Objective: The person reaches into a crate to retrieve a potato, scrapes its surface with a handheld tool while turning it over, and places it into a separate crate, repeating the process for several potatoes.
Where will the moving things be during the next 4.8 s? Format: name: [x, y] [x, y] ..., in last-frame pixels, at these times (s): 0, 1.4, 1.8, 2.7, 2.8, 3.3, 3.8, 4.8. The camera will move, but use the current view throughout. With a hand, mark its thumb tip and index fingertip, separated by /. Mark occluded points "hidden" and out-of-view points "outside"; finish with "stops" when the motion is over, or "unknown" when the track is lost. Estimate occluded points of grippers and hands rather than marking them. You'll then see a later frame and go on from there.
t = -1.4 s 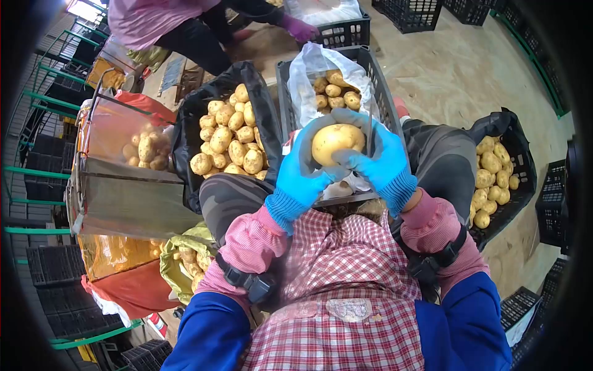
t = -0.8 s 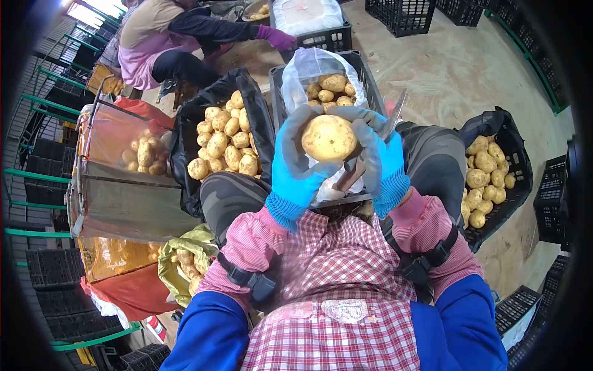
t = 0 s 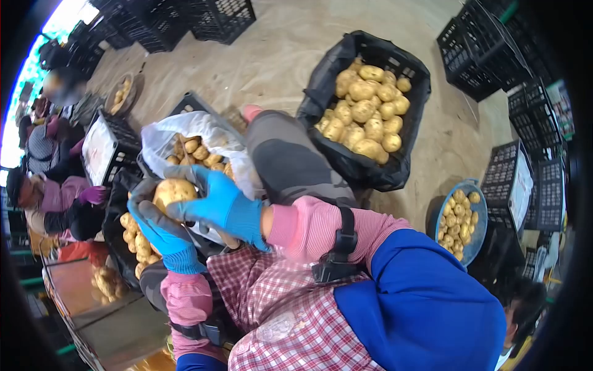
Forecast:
wooden-handled knife: [206, 225] [210, 179] [242, 136] [244, 167] [244, 166] [239, 150] [162, 208] [180, 196]
large long potato: hidden [159, 180] [204, 101] [196, 142] [194, 144] [192, 144] [131, 224] [156, 209]
small round potato: hidden hidden hidden [118, 241] [108, 293] hidden hidden hidden
left hand: [140, 202]/[146, 181] [145, 184]/[151, 169] [202, 180]/[197, 172] [116, 243]/[105, 224] [103, 297]/[94, 276] unknown
right hand: [174, 206]/[171, 174] [169, 163]/[177, 165] [225, 97]/[214, 102] [215, 137]/[206, 139] [214, 137]/[204, 135] [202, 137]/[203, 148] [146, 233]/[133, 196] [160, 225]/[154, 178]

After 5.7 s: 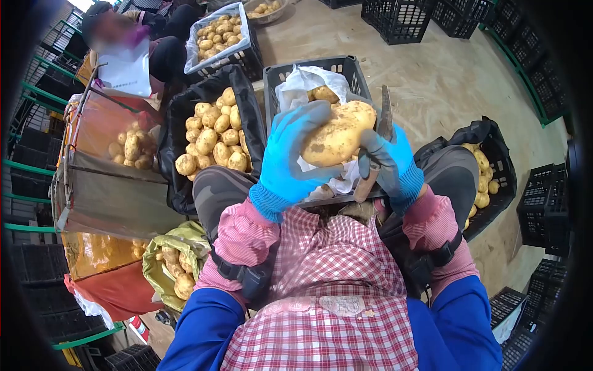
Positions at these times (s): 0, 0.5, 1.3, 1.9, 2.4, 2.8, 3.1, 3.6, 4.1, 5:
wooden-handled knife: [378, 148] [375, 158] [497, 209] [487, 201] [432, 103] [406, 133] [369, 168] [309, 183] [373, 112] [420, 89]
large long potato: [337, 134] [327, 139] [500, 160] hidden hidden hidden hidden hidden hidden hidden
cracked lumpy potato: hidden hidden hidden hidden [313, 112] [332, 113] [315, 128] [240, 172] [39, 128] hidden
left hand: [337, 168]/[317, 105] [272, 129]/[291, 108] [331, 164]/[331, 160] [315, 122]/[317, 117] [304, 139]/[307, 122] [327, 107]/[331, 99] [296, 131]/[299, 97] [204, 174]/[226, 151] [50, 99]/[50, 94] [334, 90]/[325, 87]
right hand: [366, 127]/[354, 110] [351, 156]/[350, 113] [498, 187]/[491, 172] [494, 177]/[493, 171] [455, 68]/[433, 60] [389, 94]/[381, 100] [351, 113]/[335, 134] [294, 158]/[288, 153] [359, 86]/[347, 81] [408, 68]/[402, 66]

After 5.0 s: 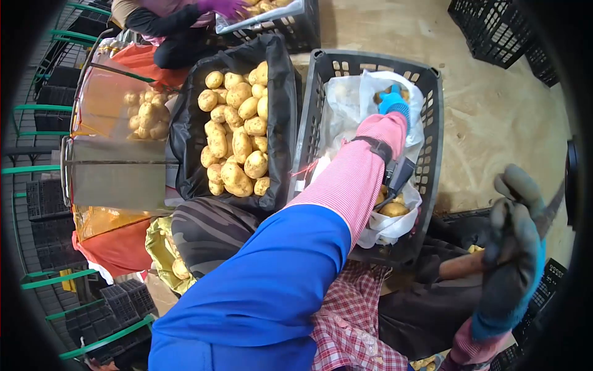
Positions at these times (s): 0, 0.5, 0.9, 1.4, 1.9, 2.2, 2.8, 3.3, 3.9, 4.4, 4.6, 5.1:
wooden-handled knife: [514, 243] [430, 277] [364, 311] [411, 291] [430, 288] [417, 271] [418, 275] [371, 315] [357, 316] [364, 300] [362, 300] [474, 296]
large brownish oval potato: [391, 96] [360, 174] [333, 243] [369, 232] [346, 233] [343, 248] [348, 242] [351, 235] [348, 245] [346, 232] [290, 188] [239, 177]
left hand: [398, 96]/[389, 88] [352, 226]/[370, 148] [329, 307]/[293, 216] [302, 225]/[371, 225] [271, 246]/[345, 219] [278, 295]/[327, 215] [317, 293]/[324, 212] [349, 325]/[297, 211] [268, 265]/[306, 239] [295, 218]/[310, 204] [254, 187]/[265, 180] [229, 130]/[228, 118]
right hand: [524, 207]/[515, 173] [416, 256]/[421, 202] [345, 311]/[363, 240] [374, 287]/[407, 226] [410, 274]/[426, 249] [392, 256]/[409, 234] [385, 264]/[405, 241] [403, 279]/[370, 258] [390, 277]/[349, 275] [335, 296]/[365, 231] [345, 285]/[355, 242] [496, 261]/[494, 224]

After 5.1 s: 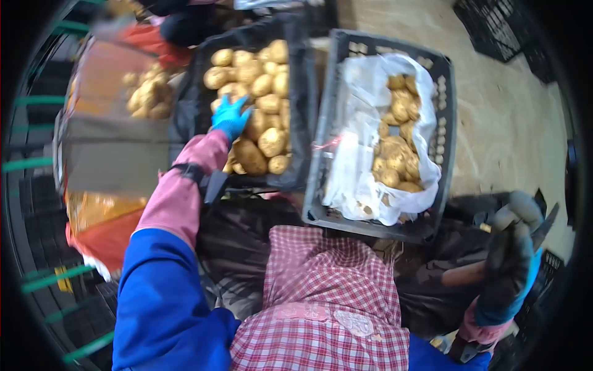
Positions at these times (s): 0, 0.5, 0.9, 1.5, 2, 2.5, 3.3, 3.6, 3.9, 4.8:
wooden-handled knife: [505, 260] [519, 272] [497, 269] [479, 281] [458, 285] [388, 295] [424, 268] [408, 268] [422, 270] [423, 271]
round potato with dirt patches: hidden hidden hidden hidden [426, 201] [370, 274] [372, 252] [373, 267] [384, 281] [376, 264]
left hand: [241, 107]/[240, 95] [220, 106]/[218, 101] [252, 106]/[248, 93] [398, 180]/[391, 168] [421, 225]/[434, 169] [363, 289]/[375, 244] [366, 231]/[386, 218] [375, 258]/[388, 230] [396, 309]/[393, 230] [393, 287]/[387, 223]
right hand: [523, 225]/[516, 196] [552, 259]/[555, 221] [516, 238]/[516, 201] [467, 293]/[453, 281] [469, 256]/[453, 231] [400, 275]/[384, 241] [401, 252]/[411, 237] [386, 255]/[391, 245] [405, 252]/[412, 240] [398, 252]/[405, 246]

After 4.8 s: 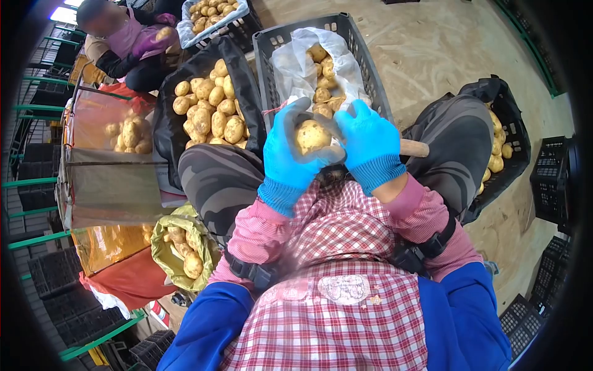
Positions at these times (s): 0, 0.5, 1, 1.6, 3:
wooden-handled knife: [375, 144] [353, 160] [359, 153] [327, 176] [338, 135]
round potato with dirt patches: [313, 137] [318, 128] [324, 122] [197, 146] hidden
left hand: [343, 153]/[302, 103] [344, 164]/[296, 86] [321, 145]/[306, 114] [203, 144]/[203, 132] [319, 148]/[282, 93]
right hand: [340, 136]/[341, 127] [335, 120]/[315, 112] [327, 144]/[332, 97] [310, 177]/[307, 179] [341, 137]/[323, 103]

